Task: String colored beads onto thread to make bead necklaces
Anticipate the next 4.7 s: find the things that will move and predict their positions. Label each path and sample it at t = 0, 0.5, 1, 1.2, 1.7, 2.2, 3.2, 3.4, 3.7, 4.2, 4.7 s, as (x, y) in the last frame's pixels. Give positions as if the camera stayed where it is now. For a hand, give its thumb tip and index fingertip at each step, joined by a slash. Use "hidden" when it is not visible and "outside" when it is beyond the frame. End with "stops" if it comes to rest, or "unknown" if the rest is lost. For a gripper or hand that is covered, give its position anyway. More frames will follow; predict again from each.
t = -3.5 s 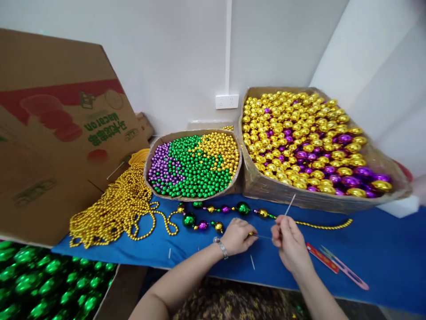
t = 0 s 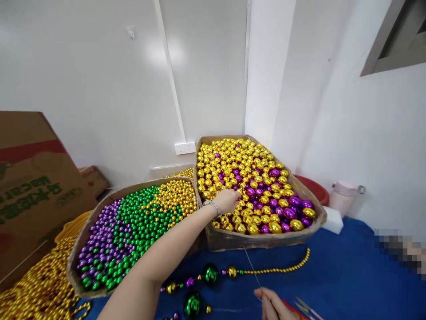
long beading needle: hidden hidden (240, 276) (230, 277) (213, 295) (205, 308) outside outside outside (179, 319) (186, 312)
medium purple bead: hidden hidden (208, 198) (186, 223) (170, 243) (134, 299) (155, 317) (156, 319) outside outside outside
left hand: (237, 200)/(239, 199) (238, 203)/(241, 200) (213, 198)/(213, 193) (193, 227)/(191, 216) (176, 245)/(174, 234) (132, 297)/(140, 280) (146, 304)/(158, 308) (147, 310)/(159, 310) outside/(164, 319) (160, 313)/(164, 294) (161, 261)/(164, 256)

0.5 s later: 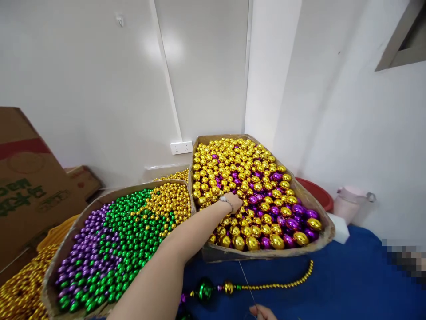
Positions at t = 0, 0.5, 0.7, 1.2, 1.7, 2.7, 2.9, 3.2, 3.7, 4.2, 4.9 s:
long beading needle: hidden (237, 299) (225, 301) outside outside outside outside outside outside outside outside
medium purple bead: hidden (202, 208) (177, 235) (157, 261) outside outside outside outside outside outside outside
left hand: (236, 210)/(240, 206) (207, 209)/(208, 202) (184, 241)/(183, 227) (163, 264)/(162, 250) outside/(119, 308) outside outside outside outside (147, 279)/(151, 272) outside

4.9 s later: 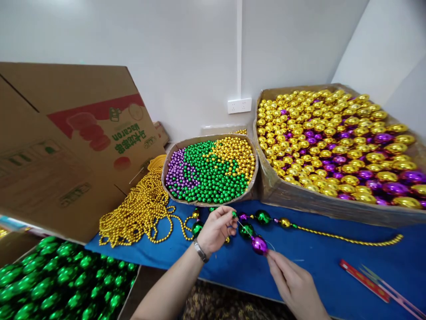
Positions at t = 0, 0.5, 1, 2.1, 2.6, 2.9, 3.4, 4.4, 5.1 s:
long beading needle: (245, 228) (250, 223) (249, 226) (240, 234) (251, 242) (252, 240) (253, 215) (255, 240) (231, 230)
medium purple bead: (260, 245) (267, 244) (264, 247) (257, 253) (258, 251) (259, 252) (267, 248) (265, 257) (255, 266)
small green bead: (234, 214) (256, 231) (255, 235) (247, 240) (248, 238) (254, 240) (262, 238) (258, 244) (247, 253)
medium gold bead: hidden hidden hidden (230, 219) (239, 228) (245, 231) (257, 226) (251, 232) (239, 241)
small purple bead: hidden hidden hidden hidden hidden hidden hidden (213, 196) (220, 216)
left hand: (232, 212)/(233, 211) (224, 210)/(225, 206) (215, 222)/(217, 221) (229, 218)/(227, 210) (244, 232)/(236, 218) (251, 240)/(244, 218) (193, 183)/(194, 181) (213, 196)/(214, 193) (219, 213)/(221, 210)
right hand: (273, 262)/(263, 252) (277, 261)/(267, 251) (275, 263)/(266, 254) (268, 266)/(261, 261) (267, 262)/(263, 257) (264, 259)/(264, 245) (271, 257)/(273, 242) (272, 268)/(270, 252) (265, 273)/(261, 259)

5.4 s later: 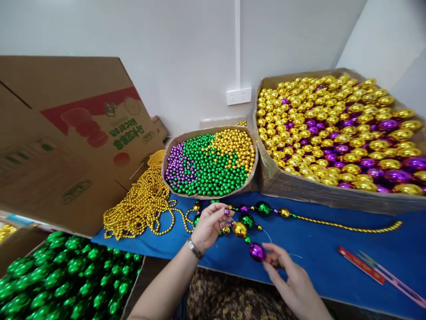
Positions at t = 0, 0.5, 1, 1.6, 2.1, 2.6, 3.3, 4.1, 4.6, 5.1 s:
long beading needle: (233, 222) (235, 223) (249, 231) (241, 217) (270, 220) (237, 242) (236, 242) (241, 243) (250, 239) (257, 215)
medium purple bead: (257, 252) (259, 250) (266, 249) (261, 238) (266, 238) stops
small green bead: (248, 240) (249, 239) (260, 243) hidden hidden (271, 248) stops
medium gold bead: (240, 230) (242, 229) (254, 236) (252, 239) (276, 259) stops
small purple bead: (227, 212) (234, 223) hidden hidden hidden hidden hidden hidden (275, 277) (275, 277)
large green bead: hidden hidden hidden hidden hidden (126, 237) (208, 219) (224, 230) (235, 225) (271, 231)
left hand: (225, 208)/(227, 206) (233, 217)/(233, 211) (249, 226)/(249, 226) (213, 217)/(216, 204) (141, 293)/(141, 291) (123, 227)/(133, 220) (198, 205)/(209, 207) (224, 229)/(227, 215) (236, 223)/(236, 210) (236, 172)/(238, 168)
right hand: (267, 260)/(263, 246) (269, 260)/(264, 245) (273, 254)/(268, 241) (263, 233)/(254, 231) (276, 240)/(268, 239) (255, 261)/(243, 252) (258, 262)/(246, 253) (259, 258)/(249, 249) (267, 254)/(256, 245) (286, 252)/(276, 243)

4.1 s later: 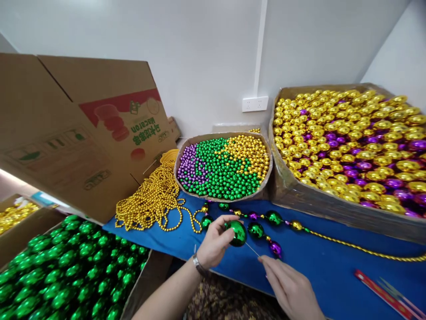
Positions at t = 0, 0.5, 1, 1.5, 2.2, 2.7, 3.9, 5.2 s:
long beading needle: (252, 249) (261, 246) (269, 223) (275, 218) (275, 221) (281, 225) (376, 230) (389, 230)
partly strung bead necklace: (254, 217) (254, 217) (254, 217) (254, 217) (254, 217) (254, 217) (255, 214) (287, 211)
large green bead: (236, 233) (247, 229) (283, 241) (288, 237) (290, 238) (295, 242) (314, 266) (292, 251)
small gold bead: hidden hidden hidden (252, 184) (262, 208) (269, 212) (334, 263) (312, 256)
left hand: (237, 231)/(239, 218) (249, 226)/(249, 214) (250, 177)/(251, 173) (256, 181)/(258, 180) (269, 206)/(274, 203) (283, 214)/(283, 207) (327, 287)/(325, 256) (320, 174)/(325, 172)
right hand: (271, 266)/(259, 256) (279, 264)/(266, 253) (299, 264)/(288, 254) (305, 258)/(293, 251) (310, 261)/(298, 251) (315, 262)/(304, 253) (358, 251)/(344, 246) (375, 249)/(357, 243)

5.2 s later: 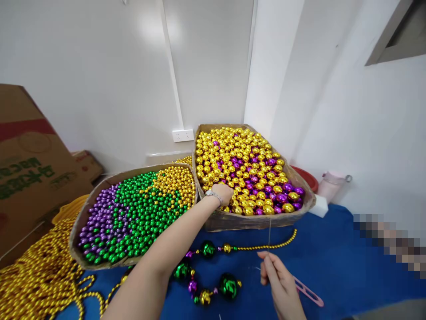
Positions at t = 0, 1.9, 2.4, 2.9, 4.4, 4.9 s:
long beading needle: (270, 235) hidden (219, 258) (216, 264) (208, 251) (208, 251)
medium purple bead: hidden (258, 187) (200, 228) (196, 233) (220, 266) (221, 265)
left hand: (229, 198)/(233, 196) (265, 194)/(266, 186) (195, 220)/(203, 222) (190, 226)/(197, 228) (183, 219)/(184, 219) (187, 223)/(191, 222)

